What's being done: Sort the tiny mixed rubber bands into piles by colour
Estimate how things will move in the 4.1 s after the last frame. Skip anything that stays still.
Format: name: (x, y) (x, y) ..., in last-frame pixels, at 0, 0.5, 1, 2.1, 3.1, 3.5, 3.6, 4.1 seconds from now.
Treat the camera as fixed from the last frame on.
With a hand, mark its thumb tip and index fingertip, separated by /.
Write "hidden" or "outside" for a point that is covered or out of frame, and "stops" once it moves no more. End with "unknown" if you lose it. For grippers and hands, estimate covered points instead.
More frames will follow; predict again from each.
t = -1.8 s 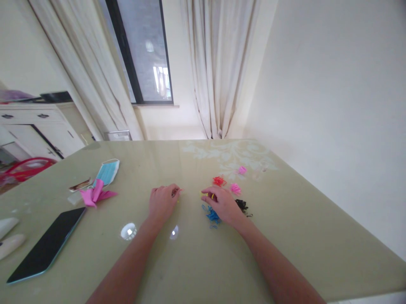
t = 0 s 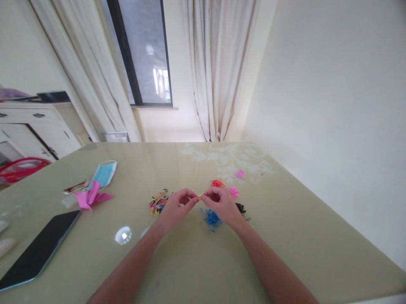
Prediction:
orange rubber band: (199, 198) (222, 182) (218, 181) (217, 185) (227, 183) stops
black rubber band: hidden hidden hidden hidden hidden (196, 198) (197, 199) (217, 191)
left hand: (199, 198)/(197, 201) (179, 198)/(180, 199) (185, 195)/(186, 196) (172, 195)/(172, 193) (173, 189)/(176, 190) (195, 198)/(195, 194) (197, 200)/(197, 195) (175, 196)/(174, 191)
right hand: (202, 198)/(202, 200) (221, 182)/(220, 186) (221, 179)/(219, 181) (218, 184)/(216, 189) (234, 182)/(233, 190) (201, 195)/(201, 194) (201, 198)/(200, 197) (219, 190)/(218, 191)

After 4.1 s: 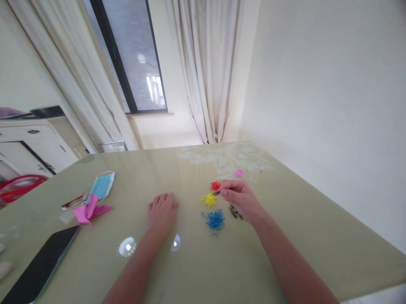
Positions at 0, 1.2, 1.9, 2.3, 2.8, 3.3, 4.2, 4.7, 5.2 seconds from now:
black rubber band: hidden (180, 196) (200, 201) (200, 201) (230, 188) (233, 201) hidden hidden hidden
left hand: (175, 202)/(175, 197) (180, 193)/(180, 194) (199, 200)/(197, 200) (198, 199)/(197, 200) (179, 201)/(179, 204) (174, 207)/(176, 209) (174, 203)/(173, 206) (192, 198)/(191, 197) (200, 206)/(198, 203)

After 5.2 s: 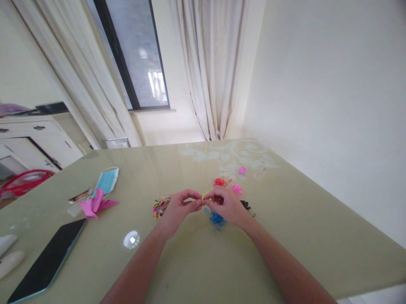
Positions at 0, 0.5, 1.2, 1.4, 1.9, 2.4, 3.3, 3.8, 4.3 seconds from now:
yellow rubber band: (203, 198) (213, 193) (217, 189) (216, 189) hidden hidden hidden hidden hidden
pink rubber band: hidden hidden hidden hidden hidden (180, 188) (215, 187) (227, 185) (237, 185)
left hand: (203, 202)/(201, 199) (188, 196)/(189, 193) (174, 200)/(175, 202) (173, 199)/(176, 202) (175, 192)/(180, 191) (178, 189)/(180, 188) (192, 197)/(193, 189) (185, 198)/(194, 189) (185, 193)/(190, 194)
right hand: (206, 202)/(205, 202) (213, 195)/(214, 197) (219, 190)/(220, 192) (216, 188)/(217, 191) (217, 188)/(216, 190) (210, 193)/(209, 195) (216, 187)/(215, 192) (231, 180)/(229, 185) (239, 182)/(237, 187)

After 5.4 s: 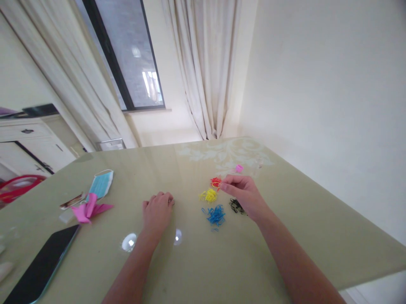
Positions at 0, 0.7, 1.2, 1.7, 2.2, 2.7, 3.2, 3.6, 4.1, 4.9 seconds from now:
black rubber band: hidden (181, 191) (199, 197) (226, 179) (238, 192) hidden hidden hidden hidden hidden
black rubber band: hidden hidden hidden hidden hidden (198, 197) (202, 201) (227, 188) (233, 198) hidden
left hand: (171, 201)/(172, 203) (179, 190)/(179, 192) (197, 198)/(196, 198) (180, 200)/(182, 197) (179, 199)/(180, 202) (197, 199)/(197, 199) (202, 201)/(202, 202) (168, 200)/(166, 201) (168, 198)/(167, 202) (200, 199)/(200, 198)
right hand: (220, 185)/(221, 188) (212, 190)/(210, 193) (201, 197)/(202, 201) (229, 179)/(231, 185) (235, 190)/(240, 196) (220, 194)/(224, 197) (203, 200)/(205, 202) (232, 185)/(233, 189) (231, 196)/(237, 199) (199, 200)/(201, 203)

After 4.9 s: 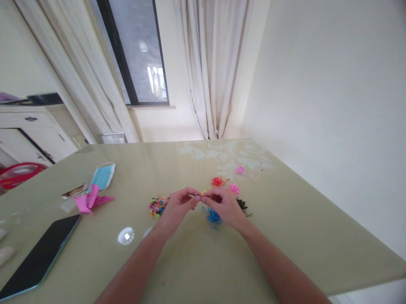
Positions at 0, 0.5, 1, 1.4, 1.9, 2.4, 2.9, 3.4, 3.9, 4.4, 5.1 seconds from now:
black rubber band: (200, 197) (217, 199) (237, 203) hidden hidden hidden hidden hidden hidden hidden hidden
black rubber band: hidden hidden hidden hidden (198, 194) (201, 196) (215, 198) (240, 203) hidden hidden hidden
red rubber band: hidden hidden hidden hidden hidden hidden hidden hidden (197, 193) (213, 196) (218, 177)
left hand: (201, 197)/(201, 197) (175, 200)/(173, 198) (172, 195)/(174, 198) (174, 190)/(176, 191) (198, 193)/(196, 193) (203, 195)/(200, 195) (174, 199)/(174, 200) (176, 199)/(176, 200) (195, 192)/(195, 195) (194, 193)/(196, 197) (171, 195)/(175, 197)
right hand: (200, 198)/(201, 201) (220, 201)/(221, 209) (236, 201)/(251, 206) (222, 191)/(230, 199) (200, 197)/(200, 201) (205, 197)/(203, 197) (216, 203)/(219, 204) (239, 201)/(243, 205) (222, 192)/(223, 193) (212, 196)/(213, 198) (220, 176)/(219, 179)

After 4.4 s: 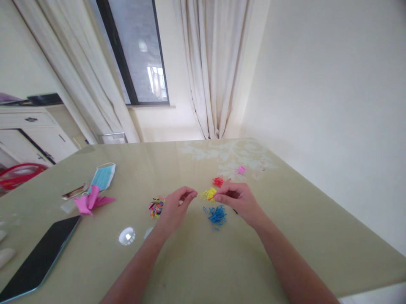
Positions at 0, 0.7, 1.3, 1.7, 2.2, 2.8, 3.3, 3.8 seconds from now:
red rubber band: (214, 197) (220, 178) hidden hidden hidden hidden hidden hidden
pink rubber band: hidden hidden (198, 194) (211, 191) (215, 188) (236, 185) hidden hidden
pink rubber band: hidden hidden hidden hidden hidden hidden (199, 197) (211, 194)
left hand: (195, 194)/(197, 197) (172, 196)/(176, 197) (197, 191)/(196, 190) (181, 191)/(182, 189) (167, 194)/(170, 198) (169, 188)/(173, 187) (200, 197)/(197, 195) (173, 199)/(172, 194)
right hand: (213, 197)/(215, 199) (221, 176)/(220, 179) (199, 194)/(200, 192) (208, 190)/(207, 192) (216, 188)/(215, 190) (239, 183)/(237, 189) (198, 199)/(199, 201) (211, 196)/(209, 196)

